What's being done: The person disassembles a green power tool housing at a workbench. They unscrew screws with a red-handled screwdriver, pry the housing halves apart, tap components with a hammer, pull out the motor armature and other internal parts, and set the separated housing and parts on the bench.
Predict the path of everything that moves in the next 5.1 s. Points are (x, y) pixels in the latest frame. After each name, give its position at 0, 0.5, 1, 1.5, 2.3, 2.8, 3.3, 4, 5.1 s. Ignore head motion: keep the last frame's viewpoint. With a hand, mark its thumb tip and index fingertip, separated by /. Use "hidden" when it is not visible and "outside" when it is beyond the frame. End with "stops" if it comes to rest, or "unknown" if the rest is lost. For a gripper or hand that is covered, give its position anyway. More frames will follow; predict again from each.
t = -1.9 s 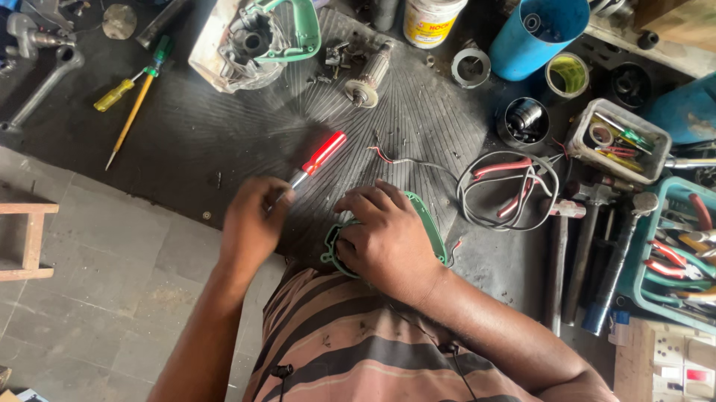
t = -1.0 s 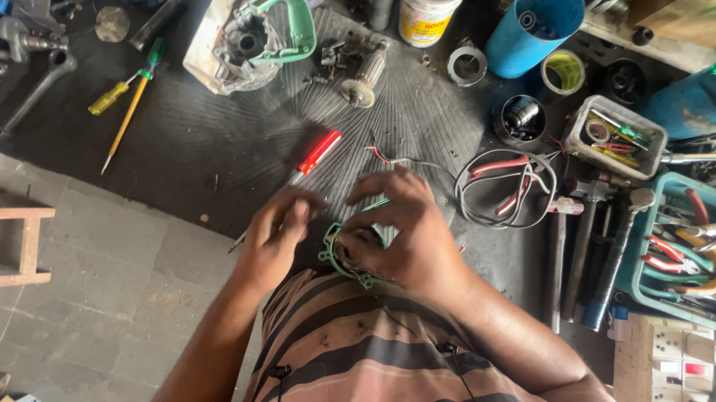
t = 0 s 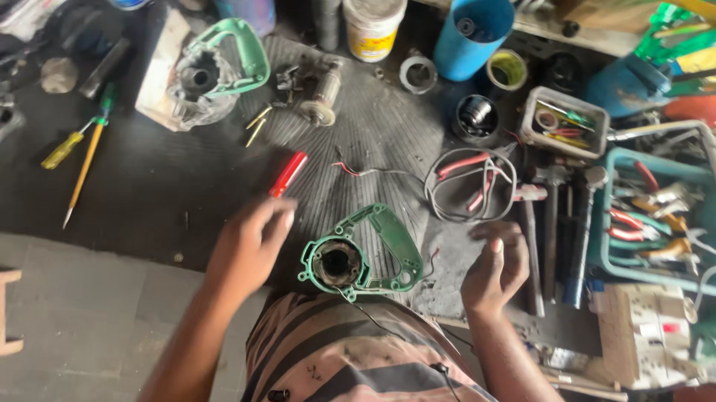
green plastic motor housing with handle: (364, 255) (364, 255) (364, 255) (343, 261) (346, 295) (346, 295) (346, 295) (297, 239) (276, 227)
small hammer with red head: (531, 240) (531, 240) (531, 240) (531, 240) (531, 240) (519, 251) (342, 197) (173, 324) (270, 215)
motor stator with wire leads: (336, 264) (336, 264) (336, 264) (315, 272) (308, 294) (308, 294) (291, 269) (264, 229) (225, 228)
left hand: (290, 211)/(290, 200) (268, 295)/(267, 263) (128, 342)/(129, 321) (118, 344)/(120, 317) (201, 335)/(214, 324) (160, 321)/(186, 281) (275, 284)/(282, 211) (92, 351)/(97, 316) (173, 275)/(181, 266)
right hand: (493, 241)/(475, 236) (436, 294)/(438, 293) (387, 340)/(383, 319) (355, 229)/(364, 224) (457, 279)/(495, 265) (491, 268)/(488, 271) (422, 242)/(443, 212) (389, 207)/(350, 235) (433, 228)/(358, 238)

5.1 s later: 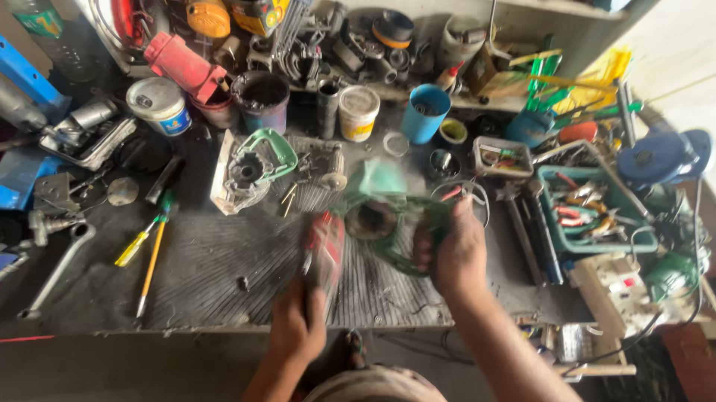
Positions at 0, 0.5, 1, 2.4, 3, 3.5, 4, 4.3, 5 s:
green plastic motor housing with handle: (392, 218) (408, 223) (410, 246) (429, 233) (426, 221) (434, 214) (444, 196) (444, 220) (432, 233)
small hammer with red head: (319, 262) (311, 258) (292, 395) (310, 265) (326, 264) (332, 258) (341, 251) (356, 251) (355, 273)
motor stator with wire leads: (370, 220) (384, 223) (387, 248) (411, 233) (409, 223) (417, 214) (423, 202) (428, 218) (423, 238)
left hand: (315, 278)/(312, 276) (316, 289)/(313, 291) (313, 344)/(315, 323) (313, 292)/(323, 308) (326, 288)/(339, 311) (336, 274)/(345, 293) (351, 273)/(354, 286) (366, 273)/(369, 283) (361, 291)/(366, 301)
right hand: (473, 199)/(432, 219) (486, 207)/(441, 224) (490, 224)/(445, 249) (509, 214)/(466, 237) (489, 198)/(455, 224) (497, 194)/(460, 216) (504, 189)/(467, 213) (489, 191)/(466, 220) (466, 199)/(462, 188)

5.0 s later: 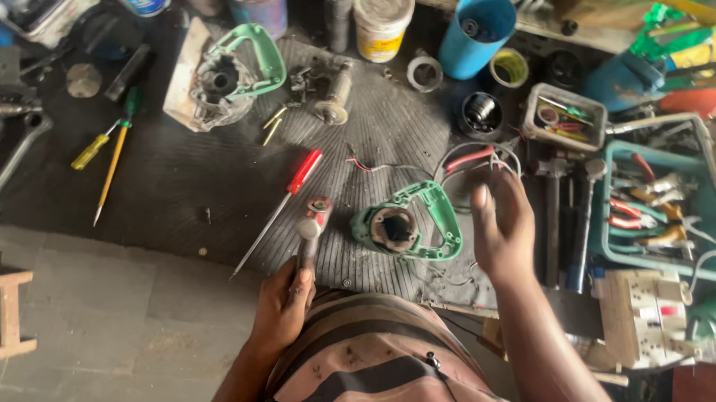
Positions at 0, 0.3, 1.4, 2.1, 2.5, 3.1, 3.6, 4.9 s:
green plastic motor housing with handle: (408, 223) (403, 211) (432, 170) (562, 135) stops
small hammer with red head: (309, 243) (319, 246) (355, 399) (348, 261) (360, 252) (339, 260) stops
motor stator with wire leads: (394, 228) (413, 214) (419, 205) (428, 206) (437, 218) (420, 249) (416, 244) (415, 239)
left hand: (307, 270)/(315, 279) (317, 274)/(315, 282) (346, 373)/(342, 343) (345, 291)/(324, 287) (354, 267)/(344, 250) (428, 293)/(419, 276) (419, 284)/(410, 277) (389, 271)/(386, 265)
right hand: (468, 190)/(471, 168) (391, 243)/(427, 191) (424, 229)/(437, 187) (433, 234)/(455, 189) (473, 222)/(438, 205) (451, 234)/(409, 231) (450, 232)/(408, 228) (454, 240)/(413, 225)

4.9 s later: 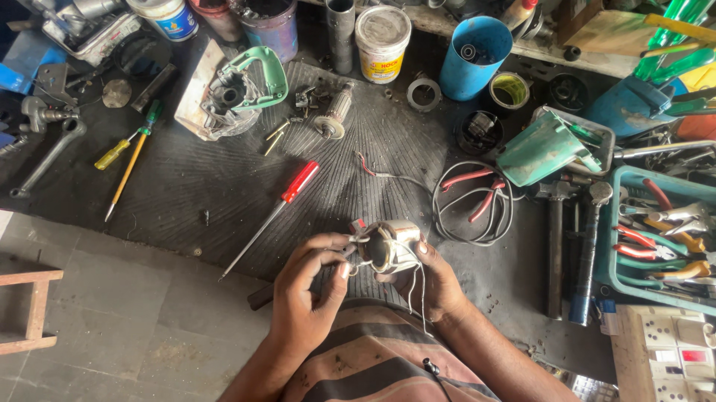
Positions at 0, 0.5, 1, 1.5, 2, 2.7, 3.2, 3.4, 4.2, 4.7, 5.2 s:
green plastic motor housing with handle: (545, 148) (545, 148) (545, 148) (537, 147) (412, 218) (329, 365) outside outside (367, 291) (379, 242) (385, 234)
motor stator with wire leads: (393, 247) (391, 245) (349, 254) (232, 171) (217, 170) stops
left hand: (345, 267)/(343, 261) (360, 287)/(336, 229) (359, 267)/(345, 217) (246, 187)/(211, 151) (341, 235)/(355, 212) (247, 369)/(293, 293) outside/(238, 381) outside/(249, 390) (333, 317)/(334, 275) (328, 267)/(322, 240) (328, 255)/(328, 230)
right hand: (420, 244)/(386, 230) (422, 249)/(387, 231) (409, 272)/(402, 235) (539, 156)/(567, 139) (410, 267)/(420, 272) (302, 389)/(340, 300) outside outside (347, 366)/(387, 266) (379, 309)/(431, 221) (383, 299)/(423, 210)

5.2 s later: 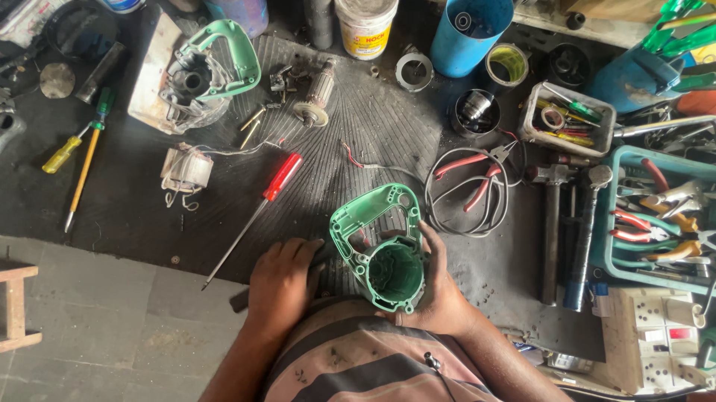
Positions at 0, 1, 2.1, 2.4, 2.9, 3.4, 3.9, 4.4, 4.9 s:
green plastic motor housing with handle: (380, 248) (372, 239) (367, 228) (363, 238) (357, 236) stops
long screwdriver with green handle and yellow shaft: (89, 159) (89, 159) (36, 213) (338, 321) (331, 288) (340, 288) (349, 288) (358, 287) (354, 295)
left hand: (318, 267)/(318, 241) (294, 183)/(278, 175) (57, 141)/(58, 153) (271, 363)/(288, 336) (372, 266)/(371, 288) (382, 289)/(387, 305) (371, 311)/(363, 321) (368, 309)/(363, 320) (356, 311)/(350, 328)
right hand: (381, 317)/(423, 220) (393, 311)/(425, 215) (365, 307)/(397, 214) (358, 303)/(382, 236) (364, 312)/(379, 245) (364, 314)/(370, 264) (362, 301)/(380, 241) (363, 296)/(380, 235) (362, 299)/(378, 233)

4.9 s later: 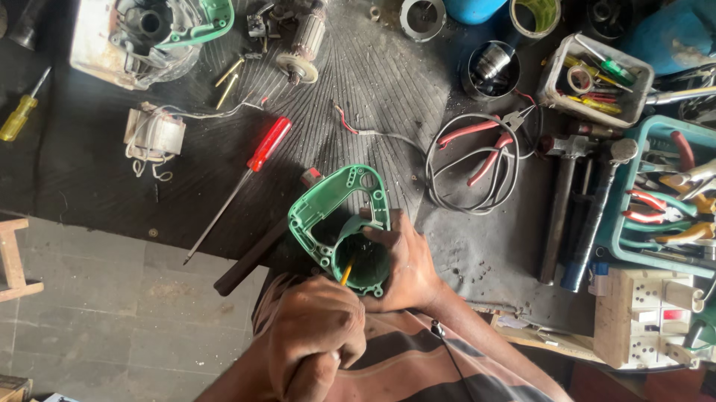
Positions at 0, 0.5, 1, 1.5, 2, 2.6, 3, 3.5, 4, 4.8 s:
green plastic motor housing with handle: (343, 229) (337, 226) (342, 241) (340, 241) (343, 238) (351, 237) (349, 234) (352, 243) (380, 252) (442, 266)
long screwdriver with green handle and yellow shaft: (345, 279) (339, 267) hidden hidden hidden (350, 300) (349, 299) (347, 296) (216, 359) (236, 216)
left hand: (337, 354)/(333, 356) (319, 328)/(326, 340) (339, 316)/(336, 327) (399, 324)/(391, 333) (391, 346)/(379, 351) (362, 357)/(346, 348) (356, 351)/(342, 346) (343, 376)/(329, 370) outside (269, 292)/(279, 290)
right hand: (351, 291)/(371, 224) (347, 290)/(363, 226) (366, 213)/(374, 154) (294, 214)/(349, 195) (300, 200)/(356, 193) (304, 212)/(354, 196) (303, 204)/(352, 191) (308, 202)/(362, 197) (352, 205)/(389, 197) (459, 168)/(445, 207)

